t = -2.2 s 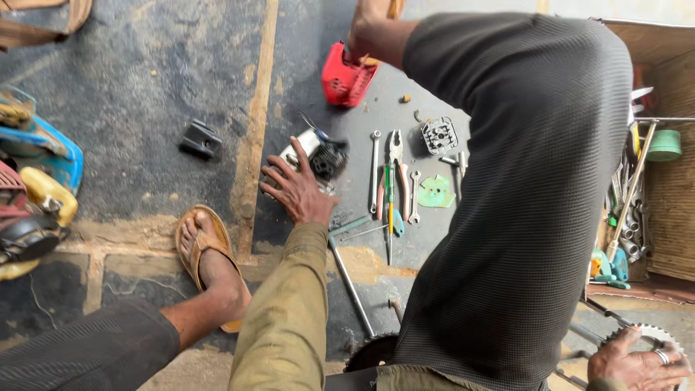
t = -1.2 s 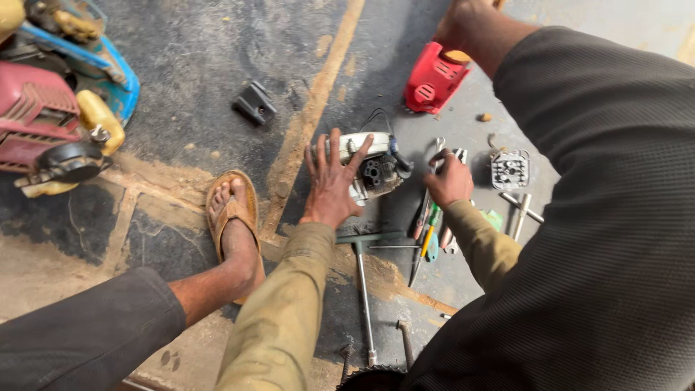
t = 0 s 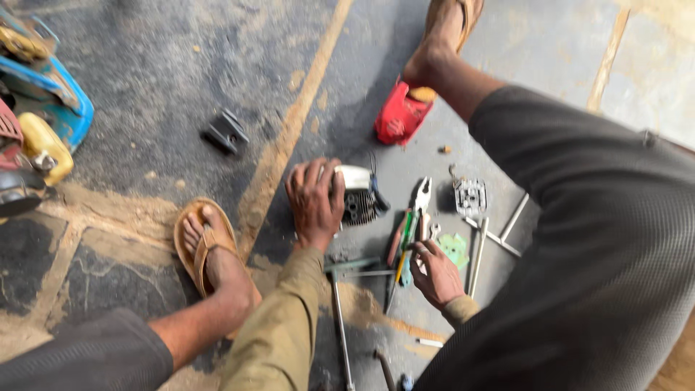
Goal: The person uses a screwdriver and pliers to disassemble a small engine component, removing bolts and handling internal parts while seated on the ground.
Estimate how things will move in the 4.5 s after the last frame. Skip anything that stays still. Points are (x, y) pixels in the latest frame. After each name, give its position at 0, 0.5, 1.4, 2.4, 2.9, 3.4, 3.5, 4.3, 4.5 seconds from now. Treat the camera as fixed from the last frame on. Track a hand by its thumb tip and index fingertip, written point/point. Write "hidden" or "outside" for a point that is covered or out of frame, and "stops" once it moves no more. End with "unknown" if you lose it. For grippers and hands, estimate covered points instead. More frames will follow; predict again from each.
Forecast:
teal T-handle screwdriver with thin shaft: (395, 273) hidden hidden outside (422, 186) (399, 205) (399, 205) (387, 180) (394, 193)
left hand: (340, 174)/(336, 163) (333, 185)/(327, 165) (336, 177)/(333, 166) (350, 175)/(344, 161) (357, 172)/(352, 170) (358, 169)/(354, 171) (358, 169)/(354, 171) (364, 163)/(359, 168) (368, 160)/(363, 167)
right hand: (400, 35)/(401, 33) (383, 50)/(380, 53) (380, 61)/(382, 70) (575, 83)/(548, 96) (411, 150)/(405, 168) (390, 156)/(399, 181) (389, 156)/(398, 181) (370, 164)/(386, 168) (379, 182)/(392, 176)

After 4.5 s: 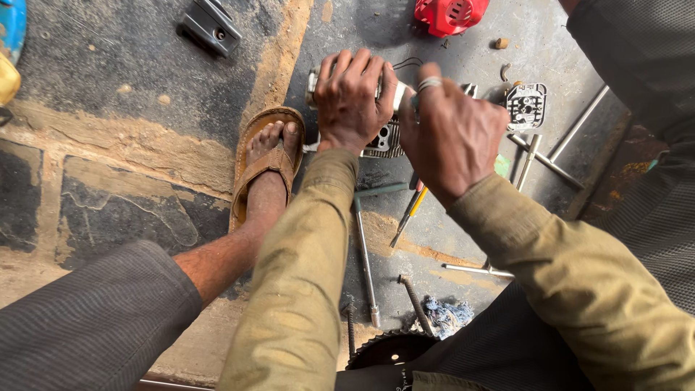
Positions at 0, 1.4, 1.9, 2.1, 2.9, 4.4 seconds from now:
small engine block with white housing and black fins: (367, 114) (380, 125) (369, 126) (363, 120) (352, 124) (354, 121)
teal T-handle screwdriver with thin shaft: (413, 104) (477, 109) (456, 103) (443, 82) (409, 113) (398, 101)
left hand: (388, 64)/(381, 73) (415, 90)/(400, 97) (402, 86)/(389, 96) (386, 81)/(373, 91) (356, 91)/(345, 83) (356, 93)/(342, 86)
right hand: (407, 99)/(426, 90) (471, 107)/(481, 68) (455, 136)/(454, 106) (442, 103)/(440, 71) (405, 139)/(421, 118) (427, 123)/(412, 111)

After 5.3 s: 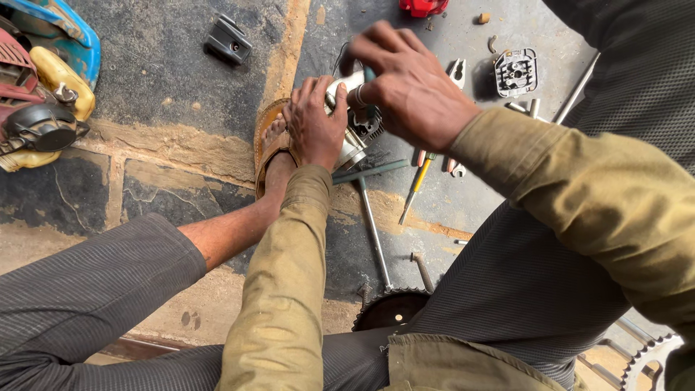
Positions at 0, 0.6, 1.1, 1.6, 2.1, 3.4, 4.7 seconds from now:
teal T-handle screwdriver with thin shaft: (369, 83) (360, 93) (373, 90) (370, 100) (368, 88) (381, 87) (379, 81)
right hand: (366, 100)/(355, 106) (375, 105)/(361, 109) (377, 114)/(356, 64) (387, 97)/(377, 102) (396, 101)/(371, 91) (392, 99)/(373, 71) (380, 93)/(369, 39)

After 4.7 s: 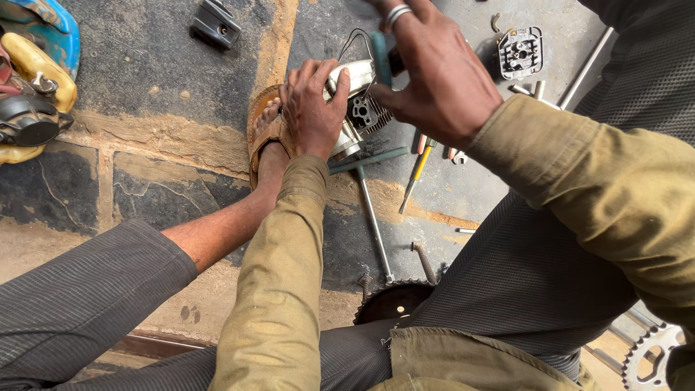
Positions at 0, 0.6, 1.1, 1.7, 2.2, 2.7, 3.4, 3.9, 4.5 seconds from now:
teal T-handle screwdriver with thin shaft: (380, 65) (368, 80) (365, 90) (372, 86) (365, 77) (371, 81) (374, 80) (365, 85) (360, 89)
right hand: (381, 79)/(369, 18) (384, 93)/(371, 77) (392, 91)/(366, 73) (382, 80)/(363, 69) (376, 84)/(358, 81) (376, 85)/(363, 79) (382, 96)/(357, 61) (387, 90)/(358, 62) (384, 100)/(355, 71)

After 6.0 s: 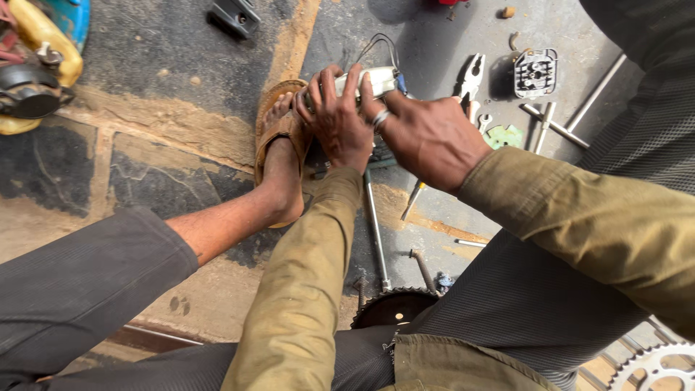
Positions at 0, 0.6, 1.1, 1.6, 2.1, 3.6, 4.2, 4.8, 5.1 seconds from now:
small engine block with white housing and black fins: (358, 106) (359, 106) (371, 115) (372, 113) (369, 103) (370, 101) (367, 103) (368, 100) (365, 97)
teal T-handle screwdriver with thin shaft: hidden hidden (365, 152) (402, 139) (410, 94) (401, 108) (391, 103) (393, 100) (389, 112)
left hand: (370, 86)/(357, 68) (362, 85)/(357, 70) (384, 92)/(385, 75) (386, 88)/(384, 71) (377, 79)/(376, 61) (380, 72)/(382, 61) stops
right hand: (400, 118)/(380, 107) (388, 132)/(388, 140) (372, 185)/(361, 152) (397, 158)/(364, 122) (388, 114)/(421, 67) (394, 122)/(400, 103) (401, 132)/(385, 104) (408, 111)/(402, 98) (400, 114)/(395, 103)

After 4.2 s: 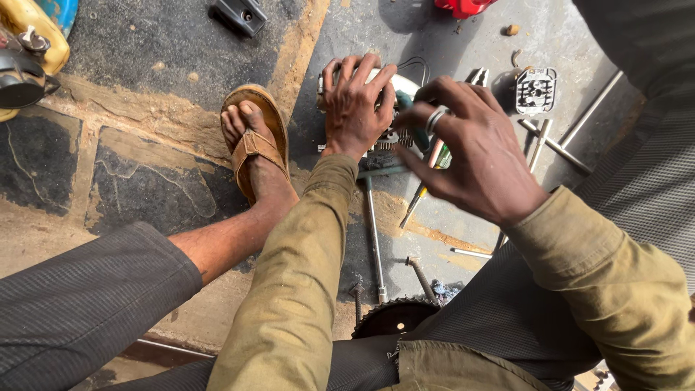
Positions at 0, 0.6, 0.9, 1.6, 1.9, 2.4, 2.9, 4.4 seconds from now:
teal T-handle screwdriver with thin shaft: (410, 117) (412, 114) (406, 126) (418, 118) (405, 121) (405, 110) (407, 114) (404, 136)
left hand: (387, 81)/(391, 68) (387, 80)/(391, 67) (386, 78)/(390, 66) (385, 80)/(390, 63) (386, 75)/(388, 61) (382, 74)/(385, 60) (382, 73)/(385, 58) (380, 55)/(377, 62)
right hand: (418, 148)/(404, 119) (427, 127)/(421, 113) (418, 129)/(413, 118) (412, 132)/(410, 116) (424, 114)/(405, 106) (414, 120)/(410, 107) (411, 131)/(406, 103) (415, 147)/(400, 125)

